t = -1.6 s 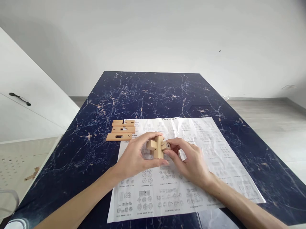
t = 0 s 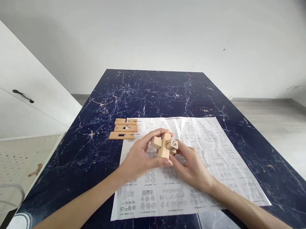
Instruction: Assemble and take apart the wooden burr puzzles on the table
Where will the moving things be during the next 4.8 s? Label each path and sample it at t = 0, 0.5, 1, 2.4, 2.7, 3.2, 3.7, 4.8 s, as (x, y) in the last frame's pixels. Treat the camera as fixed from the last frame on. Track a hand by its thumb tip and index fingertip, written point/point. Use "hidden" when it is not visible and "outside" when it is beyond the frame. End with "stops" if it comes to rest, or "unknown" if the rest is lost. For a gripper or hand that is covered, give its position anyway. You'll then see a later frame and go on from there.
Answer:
pale notched wooden block: (164, 146) (166, 148) (166, 148) (166, 147) (166, 145) (165, 145) (163, 144) (127, 153)
pale notched wooden block: (157, 143) (160, 145) (160, 146) (160, 148) (160, 147) (160, 147) (169, 152) (161, 141)
pale notched wooden block marked 3: (172, 144) (173, 147) (173, 147) (170, 155) (170, 154) (169, 154) (166, 153) (166, 142)
left hand: (175, 165)/(170, 133) (175, 165)/(173, 136) (175, 164)/(174, 137) (172, 155)/(171, 143) (172, 152)/(175, 140) (171, 150)/(173, 142) (169, 149)/(174, 143) (134, 150)/(131, 150)
right hand: (167, 154)/(170, 158) (165, 158)/(171, 165) (165, 160)/(169, 165) (172, 150)/(170, 154) (173, 149)/(168, 152) (172, 150)/(169, 154) (174, 148)/(171, 155) (171, 147)/(166, 143)

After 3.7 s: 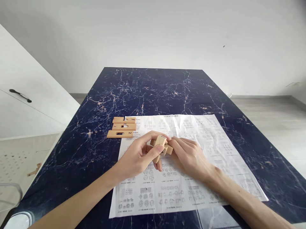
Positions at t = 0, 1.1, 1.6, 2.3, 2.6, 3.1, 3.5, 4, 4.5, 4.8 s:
pale notched wooden block: (160, 142) (124, 152) (123, 152) (122, 152) (122, 152) (122, 152) (122, 152) (122, 152) (121, 138) (116, 137)
pale notched wooden block: (166, 149) (157, 137) (155, 147) (160, 140) (162, 136) (161, 134) (179, 135) (129, 164) (121, 148) (115, 147)
pale notched wooden block marked 3: (164, 151) (163, 139) (150, 144) (153, 139) (156, 138) (156, 136) (161, 131) (162, 132) (134, 159) (120, 157)
left hand: (166, 147)/(171, 140) (131, 149)/(128, 149) (129, 151)/(128, 145) (163, 153)/(153, 168) (171, 147)/(164, 168) (169, 140)/(167, 162) (189, 141)/(186, 165) (127, 165)/(124, 165) (118, 145)/(111, 141) (102, 143)/(99, 144)
right hand: (172, 146)/(169, 153) (169, 145)/(164, 142) (162, 154)/(160, 151) (167, 149)/(164, 147) (170, 144)/(164, 141) (169, 144)/(165, 141) (176, 140)/(174, 148) (169, 141)/(168, 139) (137, 166)/(139, 166) (124, 164)/(124, 160)

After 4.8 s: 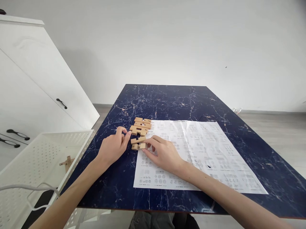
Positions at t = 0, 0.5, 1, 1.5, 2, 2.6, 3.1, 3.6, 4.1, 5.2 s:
left hand: (129, 133)/(126, 135) (170, 142)/(166, 147) (180, 152)/(175, 155) (181, 151)/(175, 155) (177, 151)/(172, 156) (178, 150)/(172, 156) (178, 149)/(172, 155) (178, 150)/(172, 156) (178, 151)/(172, 156) (139, 112)/(140, 115)
right hand: (144, 149)/(144, 146) (166, 135)/(165, 137) (173, 134)/(173, 140) (176, 135)/(186, 139) (177, 133)/(189, 138) (177, 133)/(188, 138) (177, 133)/(188, 138) (177, 134)/(188, 138) (176, 135)/(187, 139) (176, 137)/(187, 140)

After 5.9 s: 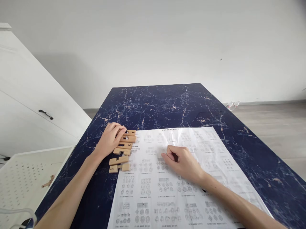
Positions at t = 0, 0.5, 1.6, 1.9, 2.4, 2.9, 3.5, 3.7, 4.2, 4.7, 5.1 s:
flat notched wooden slat marked 3: (128, 132) (127, 134) (127, 136) (127, 135) (127, 135) (126, 134) (121, 129) (126, 131) (159, 166) (157, 158) (160, 162)
flat notched wooden slat marked 1: (127, 139) (127, 139) (128, 140) (128, 139) (128, 139) (127, 137) (122, 132) (126, 134) (160, 170) (158, 163) (161, 176)
flat slotted wooden slat marked 2: (123, 145) (123, 145) (123, 145) (123, 145) (124, 145) (124, 143) (122, 140) (127, 143) (157, 179) (175, 168) (177, 151)
left hand: (125, 130)/(126, 131) (126, 130)/(123, 135) (129, 133)/(122, 138) (127, 133)/(121, 139) (126, 132)/(120, 139) (126, 131)/(120, 138) (117, 126)/(111, 139) (118, 127)/(116, 142) (158, 157)/(149, 171) (154, 149)/(149, 166) (164, 165)/(159, 166)
right hand: (165, 156)/(178, 160) (165, 156)/(178, 160) (165, 156)/(178, 160) (165, 157)/(178, 160) (166, 156)/(178, 161) (165, 156)/(178, 161) (165, 156)/(178, 161) (165, 156)/(178, 162) (160, 179)/(165, 183) (172, 153)/(177, 163) (178, 138)/(180, 149)

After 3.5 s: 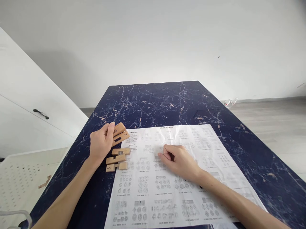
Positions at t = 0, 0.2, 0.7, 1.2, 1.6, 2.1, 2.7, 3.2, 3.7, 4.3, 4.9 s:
flat notched wooden slat marked 3: (118, 128) (122, 130) (156, 165) (154, 157) (157, 161) (155, 152) (151, 145) stops
flat notched wooden slat marked 1: (119, 131) (122, 133) (157, 168) (154, 162) (157, 174) stops
flat slotted wooden slat marked 2: (119, 139) (123, 142) (154, 178) (172, 167) (174, 149) (170, 136) (166, 131) (163, 133) (162, 134) (161, 134) (161, 138)
left hand: (113, 125)/(107, 138) (114, 126)/(112, 141) (155, 156)/(146, 170) (151, 148)/(146, 165) (161, 163)/(156, 165) (156, 158)/(154, 152) (150, 151)/(150, 144) (154, 149)/(155, 150) (154, 149)/(155, 147) stops
right hand: (162, 155)/(175, 159) (162, 155)/(175, 160) (156, 178)/(162, 181) (169, 151)/(174, 161) (174, 136)/(177, 147) (174, 132)/(175, 144) (172, 133)/(163, 131) (171, 136)/(160, 133) (169, 140)/(159, 132) (168, 143)/(159, 131) (166, 147)/(157, 133)

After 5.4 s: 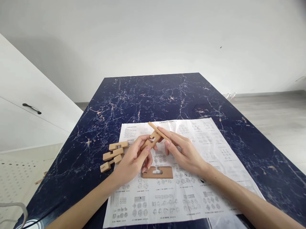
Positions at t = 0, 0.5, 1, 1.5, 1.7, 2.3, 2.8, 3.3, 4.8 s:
flat notched wooden slat marked 3: (152, 140) (152, 140) (153, 141) (153, 142) (154, 142) (155, 138) (155, 137) (155, 137) (148, 132)
flat slotted wooden slat marked 2: (160, 132) (157, 135) (158, 132) (159, 133) (158, 133) (154, 142) (154, 142) (152, 142) (146, 135)
left hand: (153, 144)/(155, 142) (153, 145)/(155, 141) (155, 145)/(156, 143) (154, 143)/(156, 150) (153, 144)/(155, 152) (154, 144)/(155, 145) (155, 145)/(154, 145) (154, 145)/(153, 148) (144, 135)/(145, 142)
right hand: (165, 142)/(157, 127) (164, 144)/(154, 130) (167, 142)/(156, 127) (168, 142)/(156, 128) (168, 143)/(156, 128) (164, 151)/(151, 138) (163, 152)/(155, 138) (162, 153)/(151, 140) (152, 179)/(157, 169)

